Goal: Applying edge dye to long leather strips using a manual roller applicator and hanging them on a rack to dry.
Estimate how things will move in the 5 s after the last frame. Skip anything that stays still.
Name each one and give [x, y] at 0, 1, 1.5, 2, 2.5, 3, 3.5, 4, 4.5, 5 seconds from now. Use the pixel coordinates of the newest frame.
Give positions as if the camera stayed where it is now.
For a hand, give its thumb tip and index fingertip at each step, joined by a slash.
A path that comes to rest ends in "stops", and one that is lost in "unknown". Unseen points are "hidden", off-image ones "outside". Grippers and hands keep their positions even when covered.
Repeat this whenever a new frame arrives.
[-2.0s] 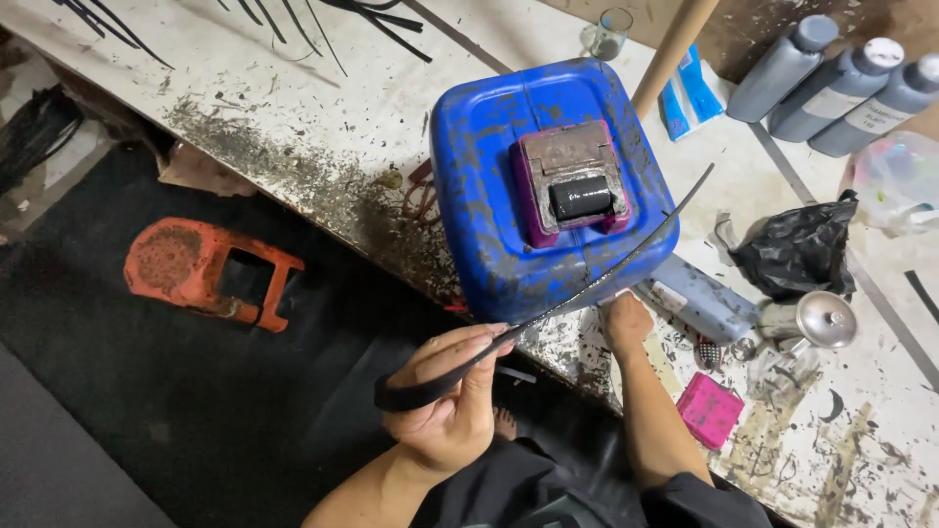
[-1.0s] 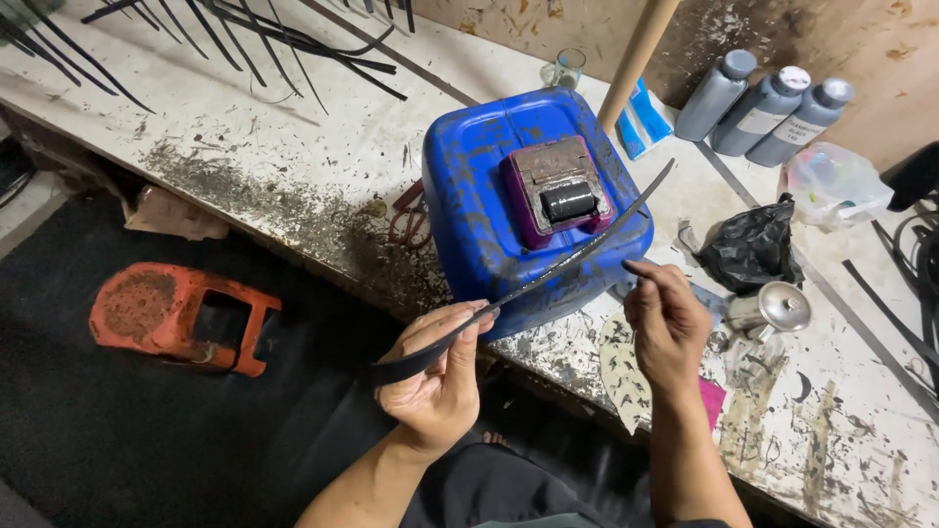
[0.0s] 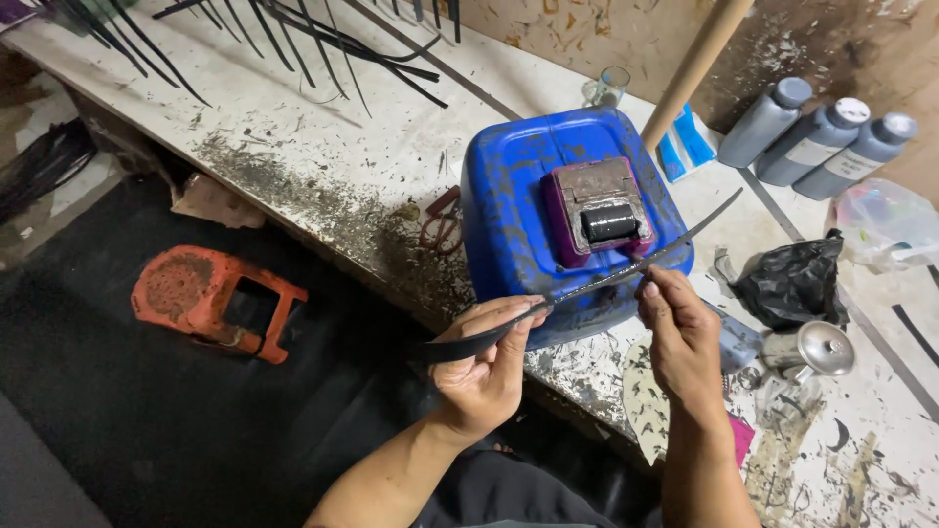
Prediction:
long black leather strip: [506, 327] [526, 309] [525, 313] [528, 316] [534, 320] [531, 319] [535, 319] [538, 317] [529, 308] [523, 307]
small thin metal blade: [641, 267] [681, 246] [678, 261] [675, 276] [673, 291] [674, 288] [675, 285] [677, 283] [683, 244] [677, 247]
left hand: [529, 324]/[524, 308] [544, 305]/[541, 291] [545, 307]/[542, 295] [549, 310]/[546, 298] [556, 316]/[553, 302] [559, 307]/[556, 298] [561, 307]/[559, 299] [559, 313]/[556, 298] [550, 303]/[545, 289] [543, 301]/[539, 287]
right hand: [650, 290]/[639, 273] [680, 253]/[681, 246] [675, 299]/[653, 263] [682, 329]/[643, 272] [680, 307]/[673, 295] [679, 319]/[650, 280] [683, 329]/[644, 274] [681, 295]/[700, 304] [690, 253]/[684, 249] [691, 253]/[683, 250]

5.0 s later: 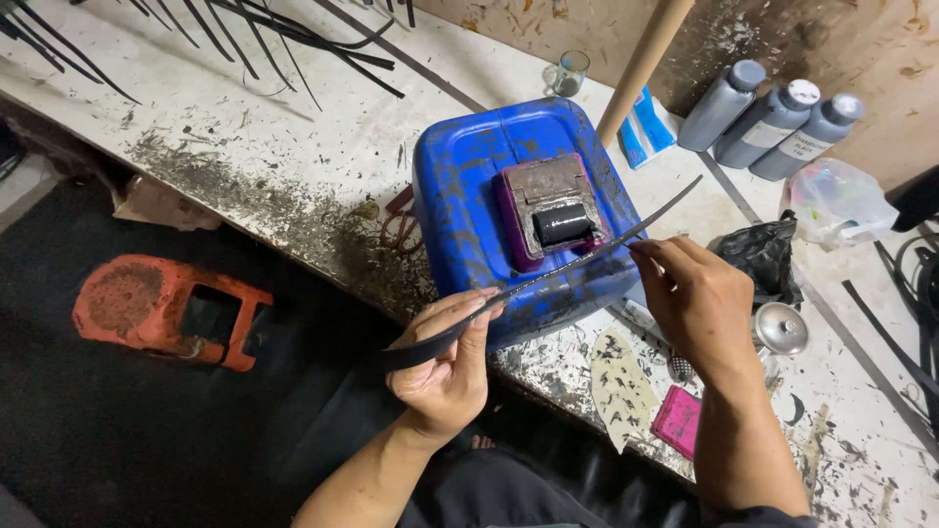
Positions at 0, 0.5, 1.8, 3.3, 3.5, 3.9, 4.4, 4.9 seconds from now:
long black leather strip: [464, 324] [457, 330] [427, 350] [430, 337] [428, 337] [428, 340] [430, 344] [427, 348]
small thin metal blade: [628, 245] [576, 317] [487, 334] [492, 324] [506, 336] [529, 308] [470, 299] [552, 334]
left hand: [485, 315]/[480, 302] [484, 318]/[479, 305] [456, 335]/[452, 321] [457, 324]/[450, 309] [454, 322]/[450, 307] [455, 323]/[452, 307] [458, 327]/[459, 312] [459, 330]/[455, 316]
right hand: [642, 250]/[635, 248] [593, 344]/[591, 337] [495, 366]/[505, 355] [497, 353]/[506, 343] [513, 356]/[526, 347] [531, 311]/[507, 291] [511, 311]/[494, 295] [563, 348]/[569, 343]

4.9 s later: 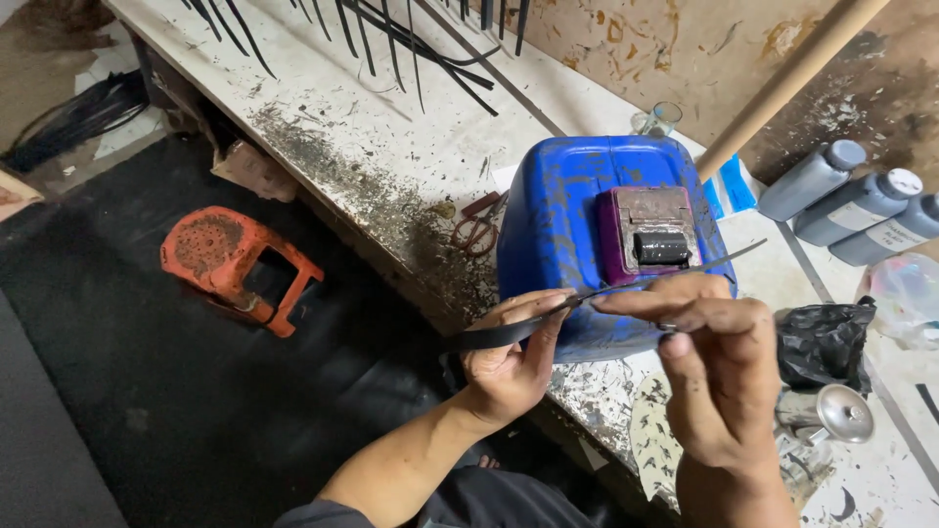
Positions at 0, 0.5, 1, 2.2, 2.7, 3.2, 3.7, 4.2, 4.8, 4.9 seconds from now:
long black leather strip: [528, 324] [523, 325] [506, 319] [518, 307] [525, 313] [512, 303] [460, 298] [314, 321] [81, 377] [28, 383]
small thin metal blade: [665, 327] [653, 346] hidden hidden hidden [676, 261] [661, 218] [470, 205] hidden hidden
left hand: [560, 315]/[561, 301] [553, 317]/[553, 302] [539, 301]/[540, 292] [522, 316]/[520, 300] [532, 318]/[530, 303] [518, 317]/[518, 302] [464, 312]/[462, 299] [331, 326]/[346, 328] [140, 374]/[169, 384] [69, 386]/[90, 406]
right hand: [674, 341]/[680, 338] [644, 352]/[651, 355] [599, 325]/[596, 310] [723, 277]/[725, 278] [721, 275]/[727, 277] [684, 276]/[680, 258] [667, 223]/[664, 233] [479, 204]/[493, 212] [85, 241]/[105, 249] [39, 247]/[62, 255]

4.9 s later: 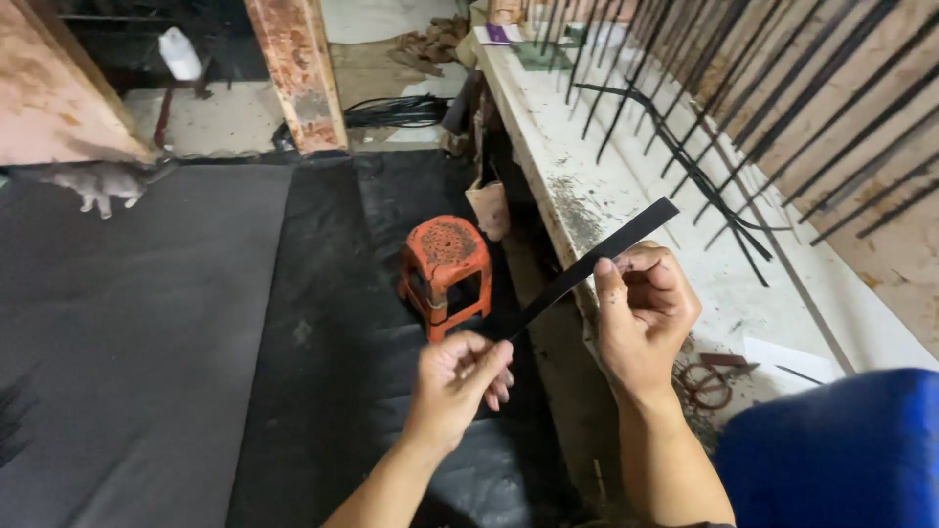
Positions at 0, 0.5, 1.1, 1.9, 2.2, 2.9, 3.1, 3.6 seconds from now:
long black leather strip: [506, 331] [488, 214] [309, 254] [56, 88] [31, 7] outside outside outside
small thin metal blade: hidden hidden hidden [112, 8] outside outside outside hidden
left hand: [508, 345]/[503, 366] [512, 194]/[491, 186] [313, 118]/[309, 126] outside outside outside outside outside
right hand: [608, 260]/[618, 273] [501, 205]/[510, 230] [331, 160]/[346, 171] [113, 13]/[124, 25] outside outside outside unknown

